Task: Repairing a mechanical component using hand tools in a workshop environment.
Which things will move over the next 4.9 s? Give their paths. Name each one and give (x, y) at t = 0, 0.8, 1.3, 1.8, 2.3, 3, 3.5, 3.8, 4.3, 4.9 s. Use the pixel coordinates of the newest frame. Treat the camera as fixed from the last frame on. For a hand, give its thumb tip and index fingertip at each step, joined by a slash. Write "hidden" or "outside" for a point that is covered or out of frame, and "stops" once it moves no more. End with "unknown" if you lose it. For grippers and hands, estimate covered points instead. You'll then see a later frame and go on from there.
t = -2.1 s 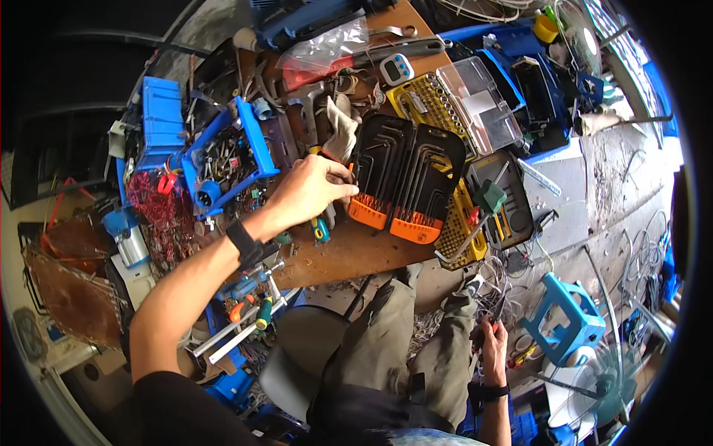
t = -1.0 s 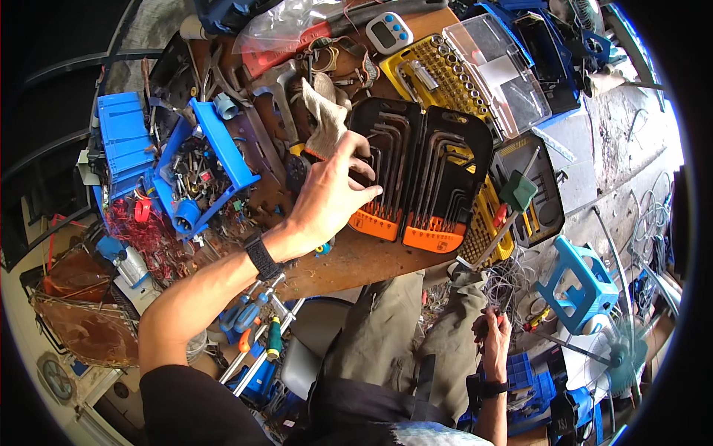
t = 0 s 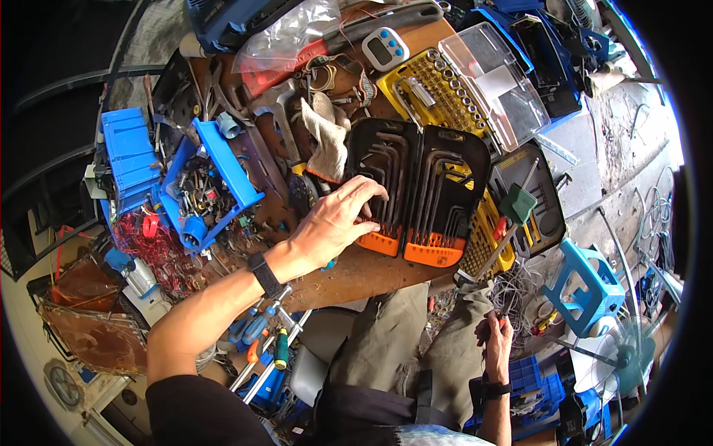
black and orange hex key case: (416, 192) (416, 192) (416, 192) (416, 192) (416, 192) (416, 192) (387, 206) (388, 202) stops
red-handled pliers: (497, 317) (499, 317) (499, 310) (502, 306) (520, 272) (488, 208) stops
long L-shaped hex key: hidden hidden hidden hidden hidden hidden (377, 203) (377, 203) (360, 207) (358, 206)
left hand: (376, 226)/(383, 199) (366, 158)/(366, 144) (357, 164)/(365, 146) (334, 210)/(334, 201) (353, 220)/(337, 209) (363, 239)/(343, 227) (358, 288)/(337, 287) (344, 210)/(337, 208) (354, 184)/(353, 180) (355, 174)/(343, 188)
right hand: (493, 313)/(486, 320) (495, 315)/(488, 323) (495, 305)/(488, 313) (495, 304)/(489, 309) (507, 295)/(523, 265) (432, 273)/(434, 216) (415, 260)/(398, 216) (400, 277)/(385, 224) (398, 262)/(380, 229) (397, 259)/(378, 225)

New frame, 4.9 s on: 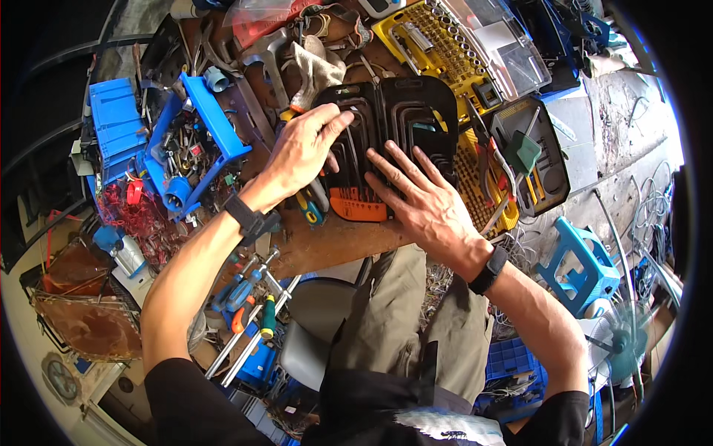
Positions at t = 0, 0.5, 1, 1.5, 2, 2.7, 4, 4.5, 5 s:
black and orange hex key case: (384, 147) (386, 155) (453, 186) hidden hidden hidden hidden hidden hidden
long L-shaped hex key: (353, 151) (336, 97) (532, 303) (514, 266) (511, 195) (482, 200) (483, 197) (490, 204) (502, 205)
left hand: (351, 119)/(337, 135) (311, 50)/(311, 92) (549, 311)/(532, 307) (511, 272)/(504, 265) (477, 203)/(478, 184) (476, 202)/(483, 190) (472, 197)/(476, 187) stops
right hand: (394, 213)/(374, 176) (392, 239)/(375, 184) (519, 312)/(527, 298) (519, 272)/(520, 265) (512, 201)/(509, 199) (488, 207)/(486, 203) (482, 204)/(484, 198) (489, 201)/(486, 195) (498, 199)/(495, 195)

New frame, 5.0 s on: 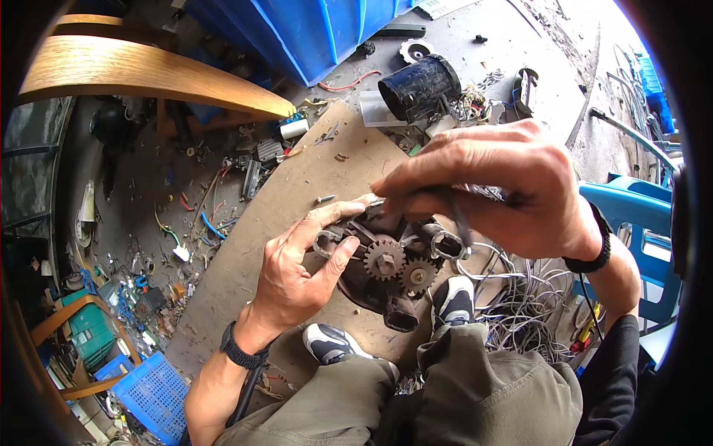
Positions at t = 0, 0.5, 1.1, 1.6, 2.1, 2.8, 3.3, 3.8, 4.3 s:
long L-shaped hex key: (455, 212) (330, 223) (358, 262) (371, 174) (405, 207) (397, 203) (384, 204) (423, 138) (579, 229)
metal motor with exposed gears: (385, 260) (382, 266) (384, 265) (389, 261) (385, 260) (382, 262) (373, 265) (386, 262) (402, 247)
left hand: (352, 245)/(353, 209) (347, 246)/(346, 215) (341, 242)/(356, 208) (360, 236)/(354, 202) (356, 242)/(357, 200) (352, 243)/(356, 198) (347, 227)/(350, 197) (356, 238)/(365, 204) (372, 254)/(360, 197)
right hand: (423, 196)/(390, 180) (362, 239)/(357, 211) (388, 242)/(352, 219) (385, 219)/(401, 192) (431, 214)/(435, 202) (408, 215)/(414, 193) (397, 218)/(400, 193) (449, 143)/(441, 163) (585, 169)/(574, 187)

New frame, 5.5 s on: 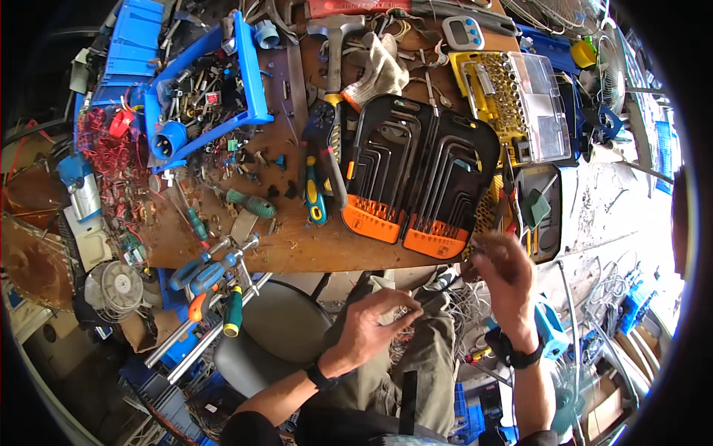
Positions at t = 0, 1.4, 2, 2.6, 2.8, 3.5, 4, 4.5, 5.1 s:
black and orange hex key case: (418, 176) (422, 179) (422, 178) (422, 179) (419, 178) (429, 180) stops
long L-shaped hex key: (477, 248) (395, 170) (394, 170) (393, 175) (390, 174) (400, 171) stops
left hand: (414, 315)/(414, 303) (378, 231)/(365, 227) (381, 235)/(361, 224) (383, 234)/(363, 225) (379, 220)/(358, 217) (381, 221)/(361, 222) (380, 221)/(365, 217) (377, 221)/(363, 217) (373, 223)/(363, 221)
right hand: (477, 254)/(476, 240) (398, 135)/(409, 130) (400, 135)/(412, 130) (397, 150)/(400, 130) (403, 157)/(403, 134) (425, 171)/(405, 154) (412, 180)/(401, 158) (396, 159)/(394, 144) (397, 152)/(396, 142)

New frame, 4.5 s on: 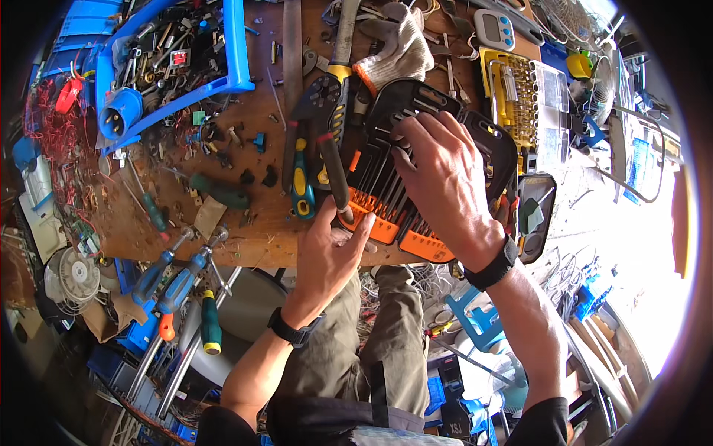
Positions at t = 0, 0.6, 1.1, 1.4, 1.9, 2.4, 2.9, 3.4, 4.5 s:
left hand: (369, 217)/(353, 210) (366, 219)/(353, 215) (364, 219)/(350, 216) (369, 211)/(352, 210) (367, 209)/(355, 211) (362, 211)/(350, 207) (360, 208)/(349, 202) (351, 215)/(344, 209) (283, 358)/(278, 353)
right hand: (403, 152)/(405, 136) (409, 147)/(411, 135) (403, 137)/(406, 128) (399, 148)/(406, 134) (399, 170)/(400, 141) (404, 214)/(394, 191) (387, 260)/(381, 197) (372, 272)/(378, 216) (442, 344)/(442, 332)

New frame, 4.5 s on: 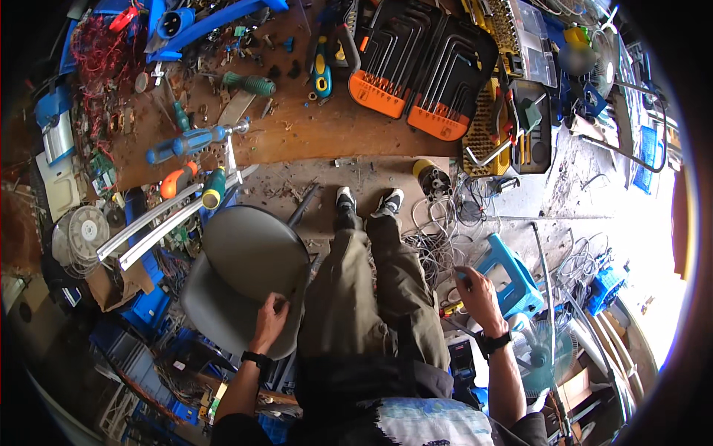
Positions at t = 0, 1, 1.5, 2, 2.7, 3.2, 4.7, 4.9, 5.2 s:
black and orange hex key case: (421, 67) (421, 67) (421, 67) (421, 67) (421, 67) (421, 67) (330, 146) (301, 164) (268, 195)
black crimping tool with red-trimmed handles: (338, 28) (338, 28) (338, 28) (337, 32) (335, 37) (287, 40) (263, 55) stops
left hand: (288, 302)/(283, 298) (293, 326)/(287, 319) (269, 296)/(264, 287) (245, 262)/(245, 259) (241, 276)/(240, 271) (264, 273)/(262, 265) (275, 217)/(268, 180) (252, 247)/(246, 210) (235, 276)/(229, 225)
right hand: (461, 280)/(459, 267) (490, 298)/(490, 286) (471, 273)/(471, 259) (444, 223)/(441, 210) (356, 74)/(372, 71) (302, 88)/(324, 84) (405, 188)/(407, 154) (381, 191)/(381, 159) (404, 134)/(403, 121)

